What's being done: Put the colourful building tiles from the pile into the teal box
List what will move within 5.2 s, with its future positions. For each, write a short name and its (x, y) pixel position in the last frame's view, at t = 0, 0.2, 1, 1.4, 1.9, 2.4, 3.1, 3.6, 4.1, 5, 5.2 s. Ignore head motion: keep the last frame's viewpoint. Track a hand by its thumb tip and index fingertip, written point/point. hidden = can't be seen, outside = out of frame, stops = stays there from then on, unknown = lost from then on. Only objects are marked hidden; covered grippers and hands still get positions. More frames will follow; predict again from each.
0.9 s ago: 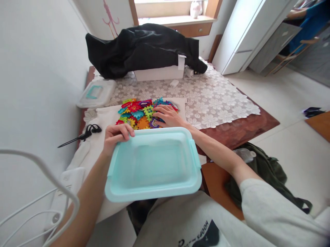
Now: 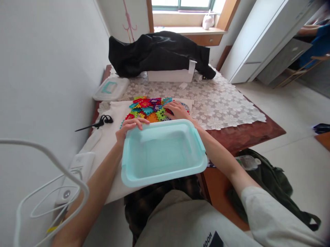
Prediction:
blue triangular tile: hidden hidden hidden hidden hidden hidden hidden (164, 112) (164, 112) (171, 128) (175, 150)
left hand: (135, 123)/(136, 130) (136, 124)/(136, 131) (138, 125)/(141, 130) (139, 133)/(150, 125) (136, 131)/(144, 128) (138, 130)/(146, 126) (137, 130)/(145, 125) (138, 128)/(144, 125) (138, 129)/(138, 129) (138, 130)/(146, 126) (138, 130)/(146, 126)
right hand: (164, 113)/(160, 108) (163, 117)/(157, 108) (165, 118)/(160, 114) (164, 119)/(161, 110) (163, 120)/(160, 114) (164, 119)/(161, 108) (164, 114)/(164, 112) (165, 115)/(163, 108) (166, 114)/(163, 109) (176, 116)/(173, 118) (180, 125)/(167, 117)

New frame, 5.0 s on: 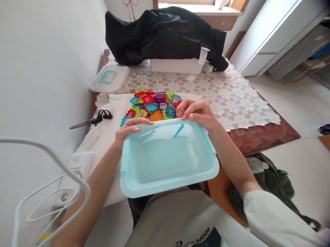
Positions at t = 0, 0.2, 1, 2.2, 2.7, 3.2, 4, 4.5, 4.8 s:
blue triangular tile: (179, 130) (183, 154) stops
red square tile: hidden hidden (180, 107) (183, 105) (186, 104) (185, 105) (193, 95) (203, 100) (190, 120)
purple tile with white window: hidden hidden hidden hidden hidden hidden (187, 97) (191, 106) (182, 131)
right hand: (188, 119)/(183, 120) (193, 131)/(177, 120) (178, 111)/(173, 105) (176, 108)/(176, 105) (180, 105)/(181, 103) (180, 108)/(181, 100) (184, 96)/(186, 91) (205, 104)/(195, 98) (188, 131)/(183, 125)

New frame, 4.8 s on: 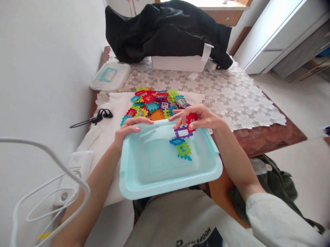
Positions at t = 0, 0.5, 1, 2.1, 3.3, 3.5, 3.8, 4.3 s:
red square tile: (192, 121) (185, 137) (173, 145) stops
purple tile with white window: (183, 132) (159, 148) stops
blue four-pane tile: hidden hidden (178, 111) (170, 164) stops
grey tile with white window: (181, 102) (181, 102) hidden (184, 104) (191, 165) stops
solid turquoise tile: hidden hidden hidden hidden (177, 105) (178, 104) (181, 101) (170, 157)
right hand: (190, 132)/(184, 126) (191, 128)/(180, 124) (175, 112)/(173, 108) (175, 105)/(179, 103) (178, 109)/(177, 103) (177, 107)/(179, 102) (189, 102)/(184, 100) (172, 115)/(172, 105)

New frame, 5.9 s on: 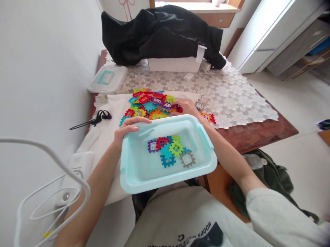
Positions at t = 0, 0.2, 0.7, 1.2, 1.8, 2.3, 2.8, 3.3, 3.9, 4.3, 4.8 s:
solid orange tile: hidden (175, 111) (175, 101) (181, 163) stops
purple tile with white window: (167, 106) (167, 106) (172, 105) (175, 104) (179, 105) (180, 144) stops
solid grey tile: hidden hidden (167, 109) (167, 109) (167, 109) (167, 109) (171, 109) (175, 109) (166, 139) (160, 140) (160, 140)
red patterned tile: hidden hidden hidden hidden hidden hidden hidden hidden (175, 110) (176, 111) (179, 100)
left hand: (141, 129)/(144, 127) (140, 129)/(145, 127) (140, 130)/(148, 124) stops
right hand: (171, 113)/(170, 106) (173, 108)/(172, 105) (180, 96)/(180, 98) (170, 110)/(169, 103) (171, 107)/(173, 106) (181, 101)/(174, 104) (171, 111)/(171, 107) (170, 108)/(171, 107) (184, 96)/(171, 106) (169, 114)/(168, 109) (184, 99)/(182, 98)

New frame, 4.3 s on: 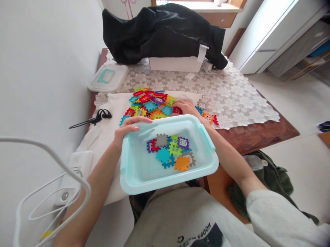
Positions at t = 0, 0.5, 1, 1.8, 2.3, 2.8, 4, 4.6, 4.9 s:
red patterned tile: (177, 110) (180, 99) (185, 144) stops
purple frame tile: hidden hidden hidden (184, 102) (182, 106) (183, 103) (166, 133) stops
red four-pane tile: hidden hidden hidden hidden hidden hidden hidden (188, 103) (194, 108)
right hand: (170, 114)/(169, 109) (185, 98)/(184, 98) (173, 113)/(172, 104) (181, 105)/(179, 102) (180, 110)/(178, 104) (180, 104)/(179, 103) (174, 114)/(172, 109) (178, 97)/(185, 109) (200, 86)/(197, 103)

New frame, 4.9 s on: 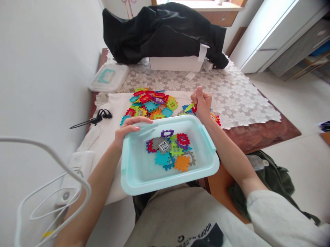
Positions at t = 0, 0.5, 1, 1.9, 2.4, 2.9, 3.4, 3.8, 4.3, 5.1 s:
red four-pane tile: (195, 108) (203, 104) (180, 140) stops
lime green window tiles: hidden hidden hidden (176, 112) (181, 111) (187, 110) (194, 108) (203, 112) (198, 124) (178, 143)
left hand: (140, 129)/(150, 123) (140, 129)/(149, 124) (140, 130)/(150, 123) (141, 129)/(150, 123) (141, 129)/(149, 124) (140, 129)/(149, 124) (140, 128)/(149, 124) (140, 129)/(149, 123) (141, 129)/(142, 128) (140, 129)/(150, 123)
right hand: (201, 86)/(198, 103) (248, 75)/(214, 97) (235, 87)/(203, 107) (173, 112)/(174, 111) (169, 110)/(183, 117) (168, 113)/(183, 118) (194, 85)/(196, 102) (202, 81)/(197, 103) (176, 102)/(180, 114) (173, 106)/(171, 104)

